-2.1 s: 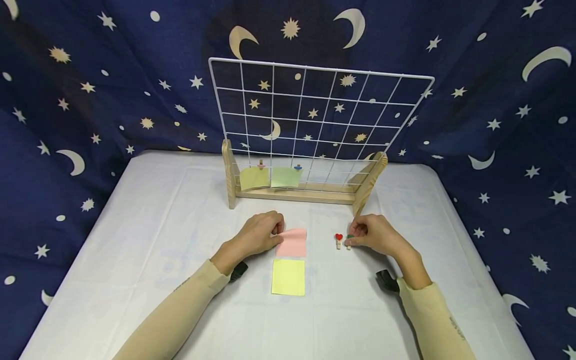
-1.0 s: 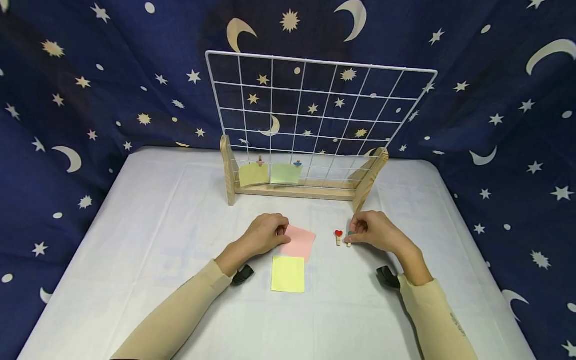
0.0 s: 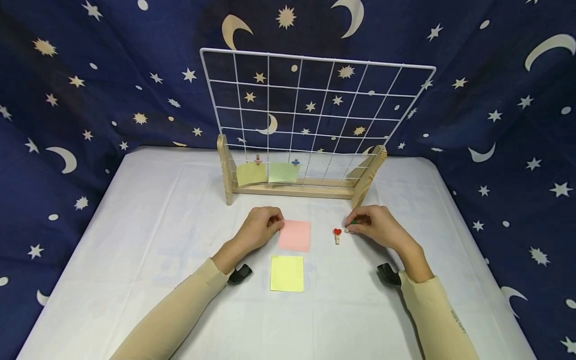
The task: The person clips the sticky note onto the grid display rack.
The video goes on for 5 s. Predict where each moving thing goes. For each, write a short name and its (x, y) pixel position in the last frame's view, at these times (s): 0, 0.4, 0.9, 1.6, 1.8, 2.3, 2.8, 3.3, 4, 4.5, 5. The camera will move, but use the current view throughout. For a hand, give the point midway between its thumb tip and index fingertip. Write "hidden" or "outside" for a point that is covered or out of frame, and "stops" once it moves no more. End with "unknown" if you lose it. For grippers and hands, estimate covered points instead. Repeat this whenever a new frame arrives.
pink sticky note: (294, 235) (294, 235) (294, 235) (294, 235) (293, 233) (296, 223) (304, 211) (315, 192) (325, 178) stops
small wooden clip with green decoration: (351, 226) (352, 227) (350, 222) (345, 218) (346, 209) (349, 198) (351, 185) (339, 169) (343, 165) (339, 164) (337, 164)
left hand: (293, 225) (292, 225) (292, 225) (291, 224) (291, 223) (294, 212) (302, 203) (317, 189) (325, 176) stops
right hand: (357, 227) (359, 223) (359, 220) (358, 217) (359, 209) (363, 197) (363, 185) (353, 169) (355, 164) (351, 162) (349, 163)

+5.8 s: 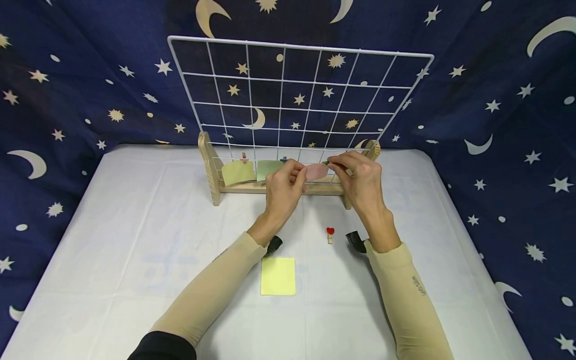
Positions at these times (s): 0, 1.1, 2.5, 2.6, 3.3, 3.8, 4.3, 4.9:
left hand: (316, 170) (309, 179) (285, 212) (283, 217) (278, 237) (274, 254) (276, 264) (276, 258)
right hand: (339, 161) (353, 163) (342, 226) (341, 227) (339, 227) (339, 226) (339, 225) (337, 222)

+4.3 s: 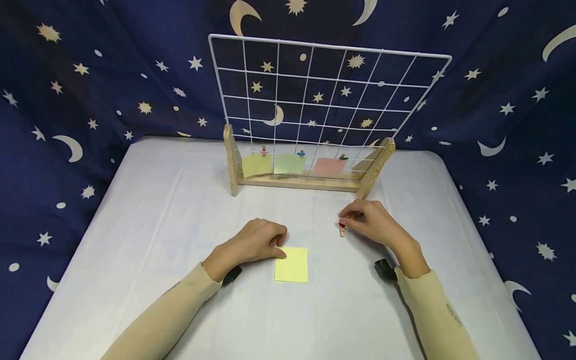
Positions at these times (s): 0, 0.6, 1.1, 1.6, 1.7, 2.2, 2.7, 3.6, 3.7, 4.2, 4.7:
yellow sticky note: (292, 264) (292, 264) (292, 264) (292, 264) (292, 264) (292, 264) (292, 264) (292, 265) (292, 265) (290, 260) (292, 251)
small wooden clip with red heart: (342, 228) (342, 228) (341, 226) (342, 226) (342, 225) (343, 226) (343, 226) (342, 217) (342, 217) (341, 212) (343, 205)
left hand: (291, 253) (291, 248) (291, 248) (292, 249) (292, 249) (293, 251) (293, 251) (292, 251) (292, 250) (294, 245) (294, 236)
right hand: (352, 219) (350, 216) (350, 220) (352, 224) (352, 224) (353, 226) (353, 227) (351, 219) (350, 219) (352, 213) (355, 206)

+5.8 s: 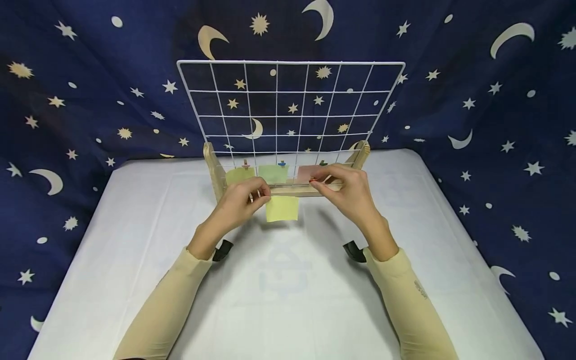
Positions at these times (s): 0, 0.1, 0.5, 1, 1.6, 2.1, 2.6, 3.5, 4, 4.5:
yellow sticky note: (282, 208) (282, 206) (275, 190) (266, 170) (262, 153) stops
small wooden clip with red heart: (311, 181) (312, 180) (302, 169) (290, 149) (283, 138) (282, 132) stops
left hand: (278, 198) (278, 195) (271, 179) (259, 159) (253, 144) (253, 140) (253, 140) (251, 137) (252, 145) (248, 157)
right hand: (323, 180) (322, 179) (313, 167) (302, 145) (296, 132) (294, 129) (295, 128) (296, 129) (304, 141) (319, 158)

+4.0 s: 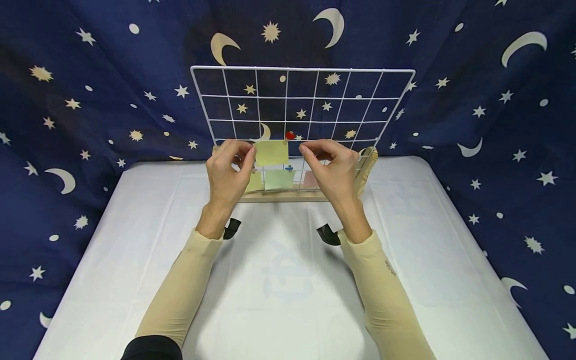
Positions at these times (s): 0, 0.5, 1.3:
left hand: (261, 149) (256, 161) (248, 173)
right hand: (312, 145) (327, 163) (356, 177)

